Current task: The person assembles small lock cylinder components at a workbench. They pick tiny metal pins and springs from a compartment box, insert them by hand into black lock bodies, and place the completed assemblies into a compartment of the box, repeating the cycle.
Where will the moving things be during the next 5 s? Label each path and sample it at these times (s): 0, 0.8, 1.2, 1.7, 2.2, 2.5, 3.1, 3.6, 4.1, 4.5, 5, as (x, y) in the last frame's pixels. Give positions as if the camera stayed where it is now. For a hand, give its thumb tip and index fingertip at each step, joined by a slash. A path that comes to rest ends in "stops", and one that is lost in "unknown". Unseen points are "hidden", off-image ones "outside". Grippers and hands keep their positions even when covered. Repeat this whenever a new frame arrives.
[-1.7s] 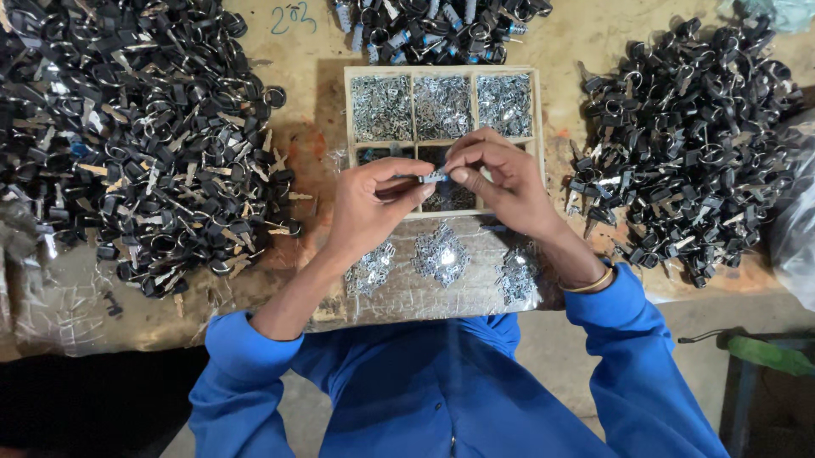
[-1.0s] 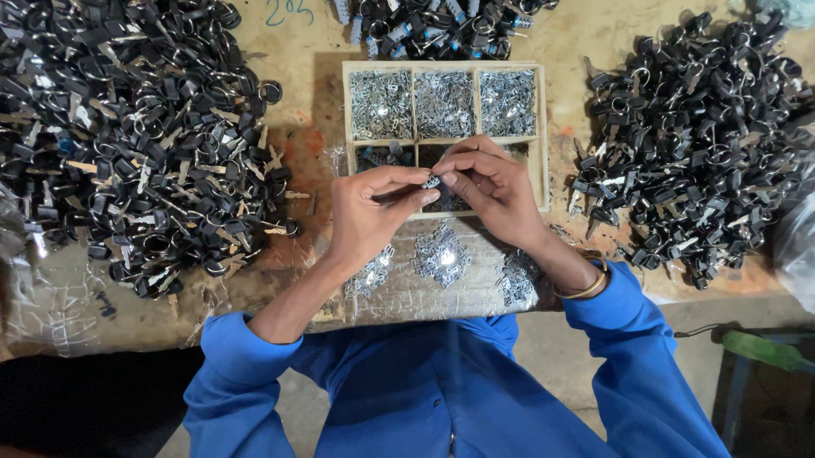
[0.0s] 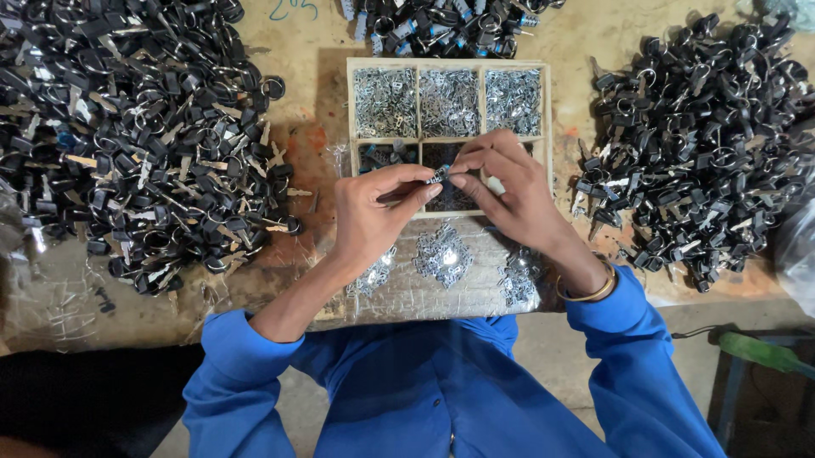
lock cylinder with blue end: (438, 176) (437, 185) (434, 192) (436, 179) (435, 187) (434, 187) (438, 192) (439, 190) stops
right hand: (456, 180)/(458, 168) (451, 184)/(452, 173) (445, 189)/(440, 182) (450, 188)/(455, 174) (447, 186)/(449, 175) (448, 190)/(451, 178) (452, 198)/(447, 182) (453, 187)/(445, 180) (454, 181)/(447, 169) (457, 176)/(463, 168) (450, 191)/(446, 178)

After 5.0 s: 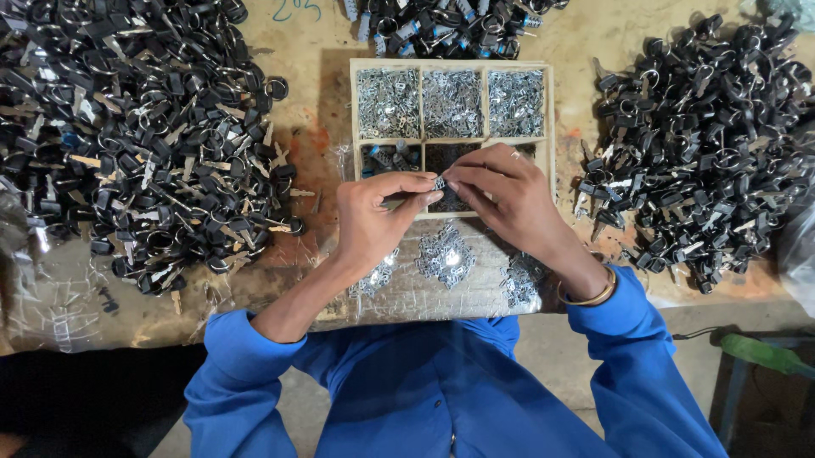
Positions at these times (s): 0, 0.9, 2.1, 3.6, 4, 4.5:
lock cylinder with blue end: (439, 183) (442, 184) (428, 334) (428, 330) (430, 331) (440, 332)
left hand: (427, 192)/(429, 179) (432, 195)/(429, 182) (425, 344)/(416, 328) (426, 341)/(418, 330) (423, 343)/(419, 334) (437, 344)/(427, 336)
right hand: (455, 188)/(451, 174) (472, 183)/(453, 161) (474, 355)/(464, 346) (449, 343)/(447, 337) (438, 342)/(448, 336) (487, 330)/(501, 306)

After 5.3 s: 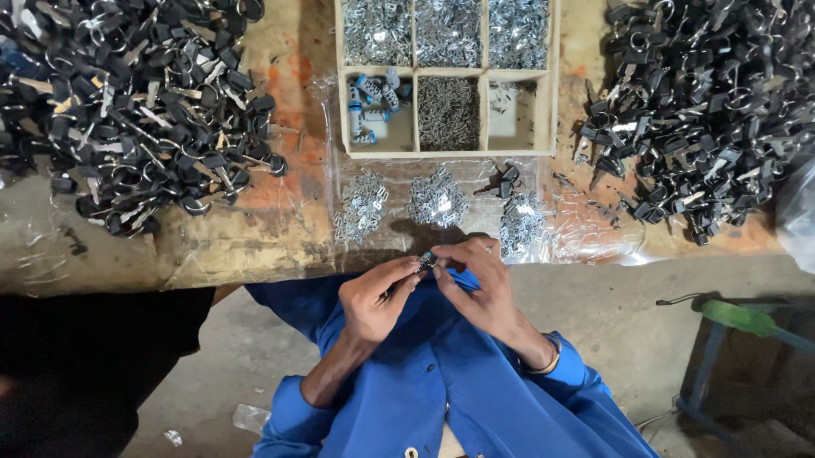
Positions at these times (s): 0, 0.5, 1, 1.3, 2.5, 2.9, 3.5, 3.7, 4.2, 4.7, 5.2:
lock cylinder with blue end: (425, 261) (425, 263) (417, 263) (418, 263) (422, 266) (423, 266) (420, 264) (421, 264) (421, 265) (368, 268) (349, 269)
left hand: (415, 274)/(411, 260) (418, 278)/(414, 270) (413, 277)/(404, 263) (416, 277)/(406, 263) (420, 279)/(408, 268) (420, 278)/(408, 266) (419, 278)/(409, 266) (418, 277)/(408, 265) (409, 279)/(411, 268) (368, 280)/(355, 272) (352, 281)/(338, 273)
right hand: (437, 272)/(436, 249) (432, 281)/(432, 267) (452, 282)/(446, 269) (446, 268)/(443, 260) (472, 280)/(491, 244) (469, 284)/(471, 279) (435, 273)/(434, 264) (435, 273)/(434, 265) (427, 284)/(433, 270) (386, 285)/(371, 270) (389, 284)/(378, 271)

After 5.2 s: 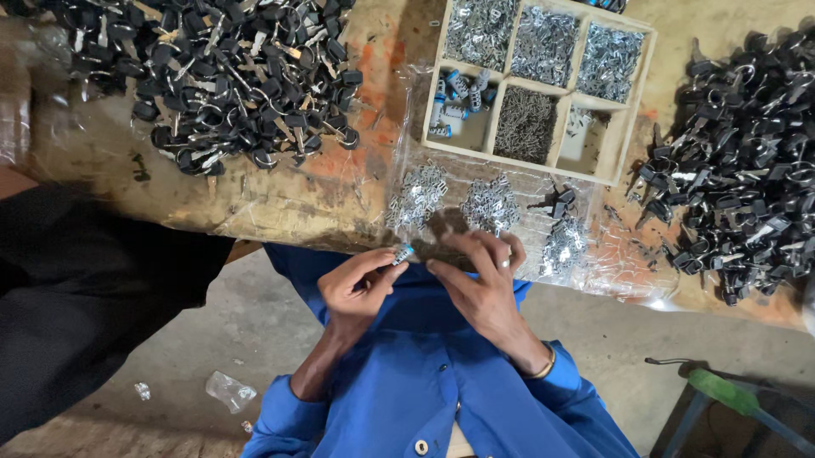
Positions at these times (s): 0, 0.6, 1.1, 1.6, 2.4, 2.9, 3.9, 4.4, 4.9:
lock cylinder with blue end: (401, 254) (440, 258) (469, 274) (471, 287) (471, 274) (523, 366) hidden hidden hidden
black-headed keys on a ring: (558, 201) (558, 201) (558, 201) (566, 200) (515, 268) hidden hidden hidden hidden
black-headed keys on a ring: hidden hidden hidden hidden hidden hidden (735, 246) (583, 198) hidden
left hand: (401, 267)/(390, 256) (430, 274)/(430, 261) (455, 286)/(458, 275) (469, 292)/(472, 279) (469, 278)/(469, 267) (487, 312)/(479, 292) (481, 180)/(476, 165) (491, 122)/(484, 103) (513, 119)/(515, 107)
right hand: (437, 277)/(432, 261) (443, 276)/(454, 255) (467, 291)/(474, 255) (541, 235)/(556, 211) (507, 279)/(510, 262) (540, 353)/(537, 351) (726, 217)/(726, 236) (586, 208)/(602, 195) (557, 160)/(561, 141)

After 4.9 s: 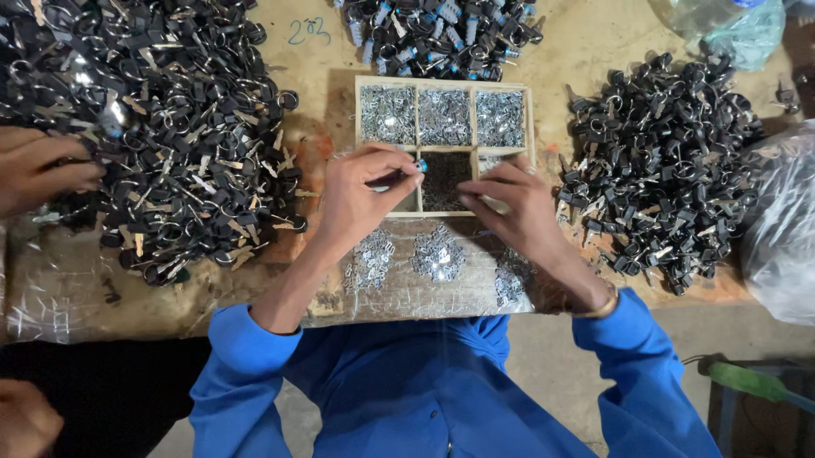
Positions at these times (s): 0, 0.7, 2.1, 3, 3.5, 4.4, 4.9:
lock cylinder with blue end: (416, 167) (425, 159) (429, 172) (429, 171) (428, 175) stops
left hand: (416, 178)/(415, 168) (418, 171)/(423, 152) (425, 184)/(422, 169) stops
right hand: (466, 202)/(463, 186) (453, 168)/(453, 155) (446, 174)/(439, 164) (444, 175)/(441, 162) (442, 176)/(436, 167) stops

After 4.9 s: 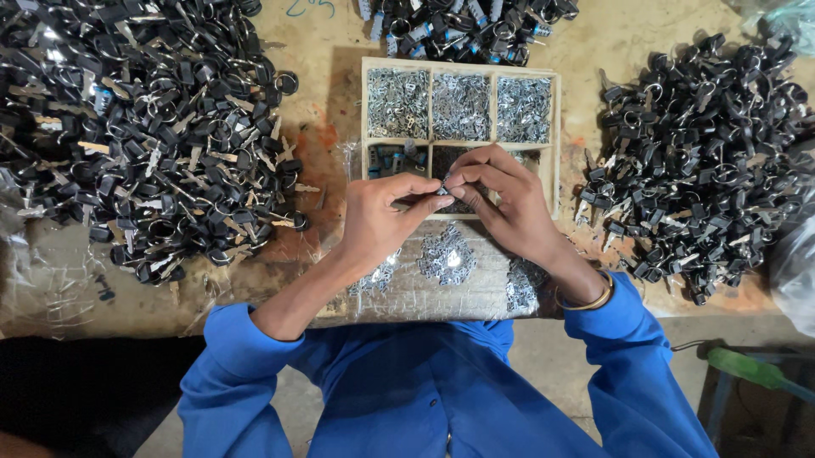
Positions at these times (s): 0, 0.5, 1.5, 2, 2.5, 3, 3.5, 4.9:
right hand: (456, 192)/(454, 181) (457, 192)/(460, 183) (485, 190)/(461, 179) (468, 173)/(473, 163) (463, 179)/(458, 172) (460, 184)/(454, 177) stops

